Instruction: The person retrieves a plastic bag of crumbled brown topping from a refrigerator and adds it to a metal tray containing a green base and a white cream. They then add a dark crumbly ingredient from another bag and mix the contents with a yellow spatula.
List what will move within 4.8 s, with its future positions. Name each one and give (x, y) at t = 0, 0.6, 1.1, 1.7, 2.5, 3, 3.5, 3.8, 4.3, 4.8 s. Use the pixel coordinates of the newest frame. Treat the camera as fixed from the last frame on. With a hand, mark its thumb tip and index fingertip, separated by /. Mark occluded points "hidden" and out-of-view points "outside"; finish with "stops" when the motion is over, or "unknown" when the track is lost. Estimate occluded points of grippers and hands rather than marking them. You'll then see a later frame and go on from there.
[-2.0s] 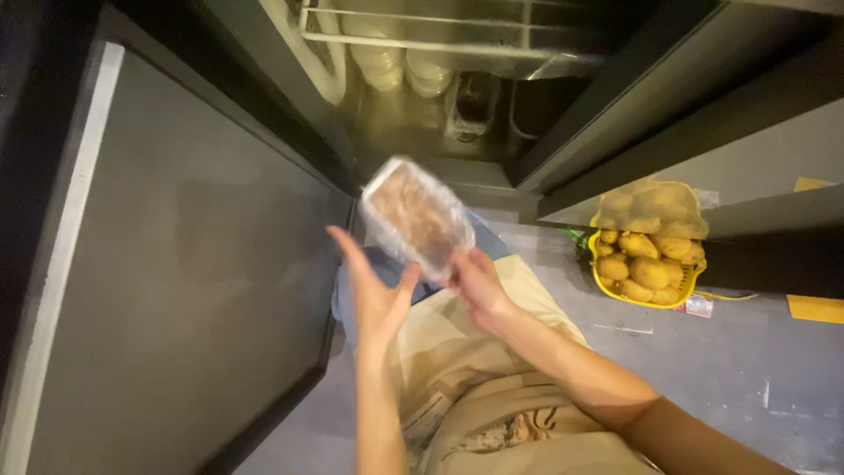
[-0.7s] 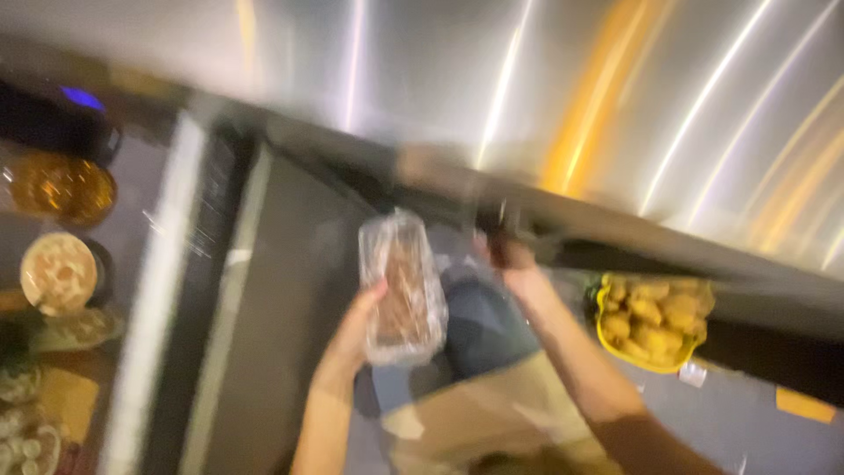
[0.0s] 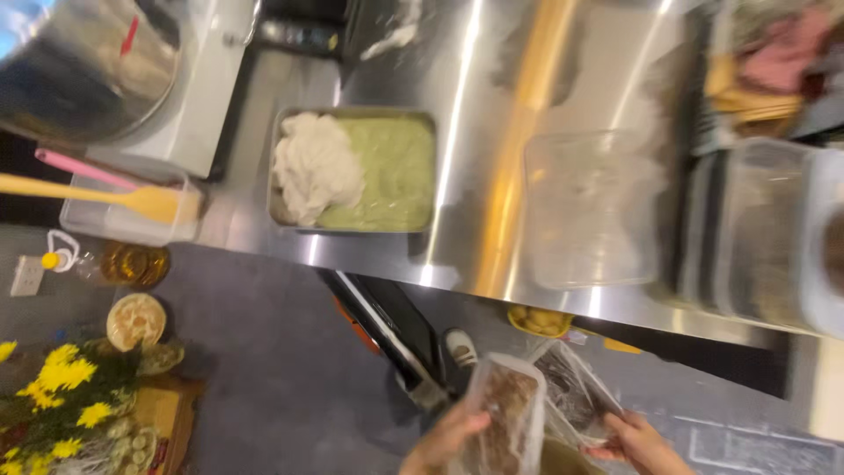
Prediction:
plastic-wrapped tub of brown crumbled topping: (502, 416) (515, 243) (506, 228) (506, 228) (506, 228) (506, 228) (520, 242) (513, 234) (513, 254) (520, 235)
plastic-wrapped tub of dark crumbly pieces: (574, 392) (592, 187) (492, 75) (499, 87) stops
left hand: (483, 419)/(481, 368) (504, 235)/(478, 220) (457, 257)/(454, 217) (356, 114)/(380, 102) (379, 182)/(399, 136) (434, 220)/(455, 201) (485, 279)/(505, 275) (494, 274)/(498, 267) (551, 187)/(548, 192) (513, 235)/(529, 224)
right hand: (601, 408)/(594, 407) (621, 226)/(620, 234) (518, 105)/(507, 117) (551, 266)/(566, 250) (546, 286)/(564, 277) (534, 294)/(529, 292) (545, 308)/(534, 299) (544, 303)/(541, 293) (525, 291)/(542, 283) (490, 272)/(555, 233)

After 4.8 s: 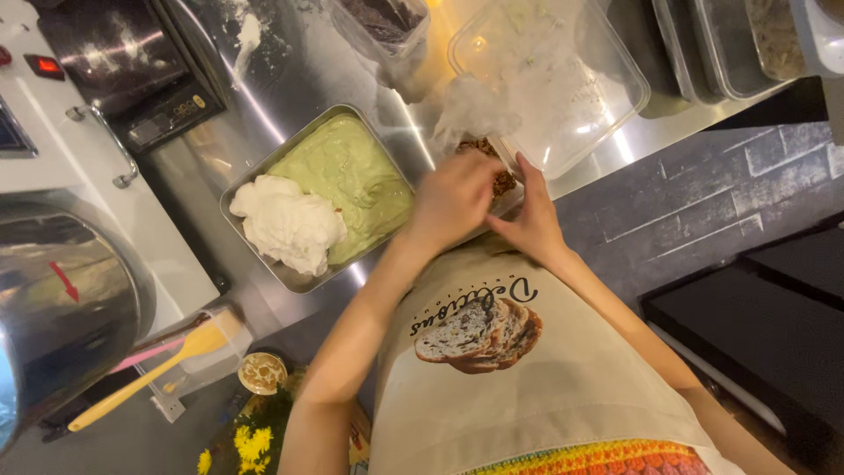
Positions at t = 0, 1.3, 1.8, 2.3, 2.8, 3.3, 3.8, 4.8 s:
plastic-wrapped tub of brown crumbled topping: (491, 169) (481, 167) (482, 170) (472, 165) (472, 164) (466, 166) (449, 171) (463, 171)
left hand: (485, 184)/(494, 168) (490, 165)/(490, 166) (482, 177)/(482, 172) (319, 197)/(317, 187) (314, 198)/(309, 183) (338, 214)/(340, 196) (449, 186)/(444, 169) (476, 160)/(477, 161)
right hand: (482, 218)/(521, 152) (476, 212)/(508, 152) (473, 213)/(508, 151) (474, 211)/(508, 146) (472, 210)/(508, 145) (472, 206)/(501, 149) (449, 212)/(467, 150) (462, 203)/(486, 149)

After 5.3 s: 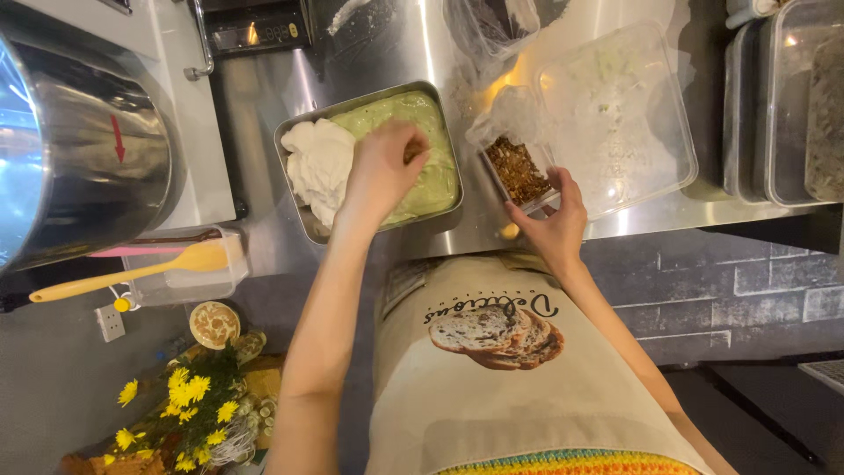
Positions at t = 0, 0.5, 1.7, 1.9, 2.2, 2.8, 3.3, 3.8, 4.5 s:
plastic-wrapped tub of brown crumbled topping: (517, 170) (515, 170) (514, 175) (516, 172) (512, 157) (517, 156) (508, 158) (504, 157) (505, 151)
left hand: (423, 165)/(422, 153) (441, 159)/(444, 149) (518, 176)/(520, 175) (526, 177)/(529, 173) (517, 175)/(518, 163) (402, 160)/(404, 154) (508, 174)/(514, 151) (510, 182)/(521, 157) (507, 160)/(519, 150)
right hand: (510, 202)/(550, 166) (508, 203)/(551, 164) (505, 206)/(543, 166) (509, 203)/(549, 160) (500, 189)/(544, 146) (512, 192)/(554, 153) (501, 195)/(543, 148) (497, 202)/(538, 146) (499, 185)/(540, 133)

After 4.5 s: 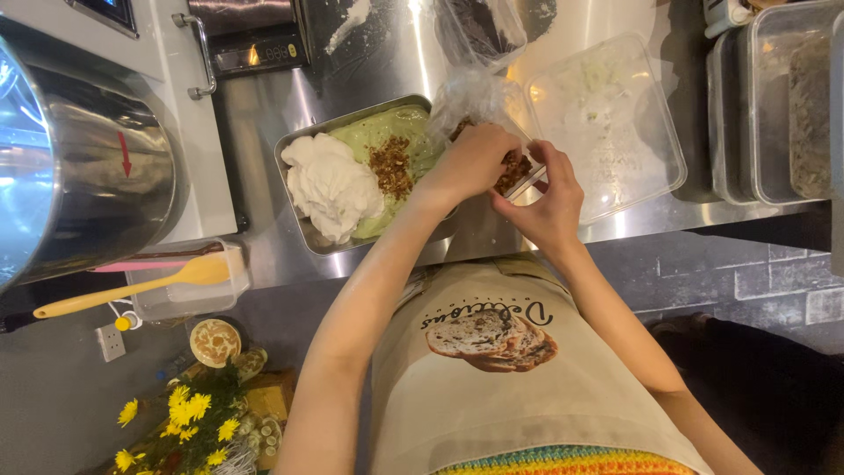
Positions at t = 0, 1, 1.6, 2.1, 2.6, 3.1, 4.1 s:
left hand: (501, 168)/(512, 158) (396, 171)/(397, 158) (405, 177)/(401, 159) (469, 186)/(471, 162) (392, 181)/(400, 157) (406, 197)/(411, 165) (475, 142)/(486, 155)
right hand: (494, 192)/(531, 141) (509, 202)/(550, 165) (504, 134)/(525, 93) (532, 190)/(524, 166) (543, 173)/(541, 150) (563, 158)/(540, 160) (535, 143)/(520, 137)

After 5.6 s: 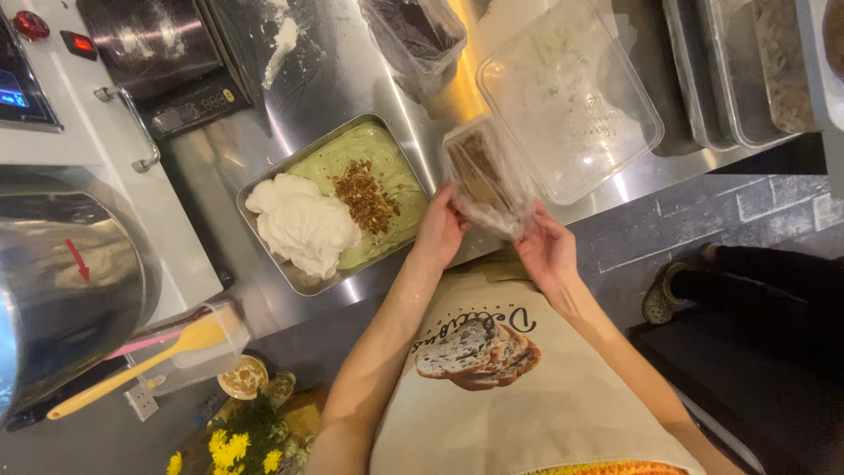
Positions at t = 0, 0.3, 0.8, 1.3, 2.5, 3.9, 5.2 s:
plastic-wrapped tub of dark crumbly pieces: (414, 32) (414, 32) (414, 32) (407, 14) (420, 34) (415, 34) (428, 40)
left hand: (449, 185)/(460, 181) (464, 200)/(472, 202) (407, 143)/(401, 123) (414, 82)/(414, 79) (401, 81)/(399, 68) (423, 60)/(424, 78) (382, 129)/(392, 121)
right hand: (535, 219)/(525, 194) (539, 198)/(534, 174) (514, 98)/(514, 75) (465, 57)/(461, 60) (451, 34)/(441, 13) (443, 79)/(411, 48) (442, 37)/(426, 21)

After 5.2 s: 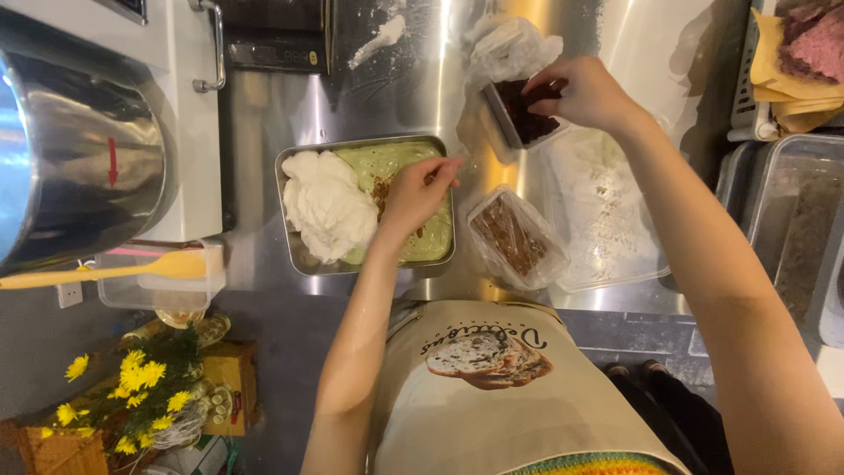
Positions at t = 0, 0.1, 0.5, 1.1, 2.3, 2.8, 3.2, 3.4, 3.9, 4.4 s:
plastic-wrapped tub of dark crumbly pieces: (522, 103) (522, 103) (522, 103) (522, 103) (522, 103) (514, 100) (509, 105) (507, 110) (458, 182) (420, 180)
left hand: (450, 167)/(460, 162) (442, 176)/(452, 168) (383, 209)/(394, 196) (349, 238)/(362, 225) (463, 182)/(460, 160) (505, 111)/(474, 85) (497, 113)/(482, 96) (482, 111)/(474, 99) (427, 176)/(424, 167) (407, 182)/(404, 174)
right hand: (537, 110)/(529, 90) (537, 107)/(531, 88) (441, 183)/(432, 161) (393, 210)/(373, 194) (533, 129)/(503, 89) (518, 120)/(511, 107) (525, 122)/(527, 102) (532, 102)/(564, 71) (472, 188)/(500, 75) (425, 181)/(445, 114)

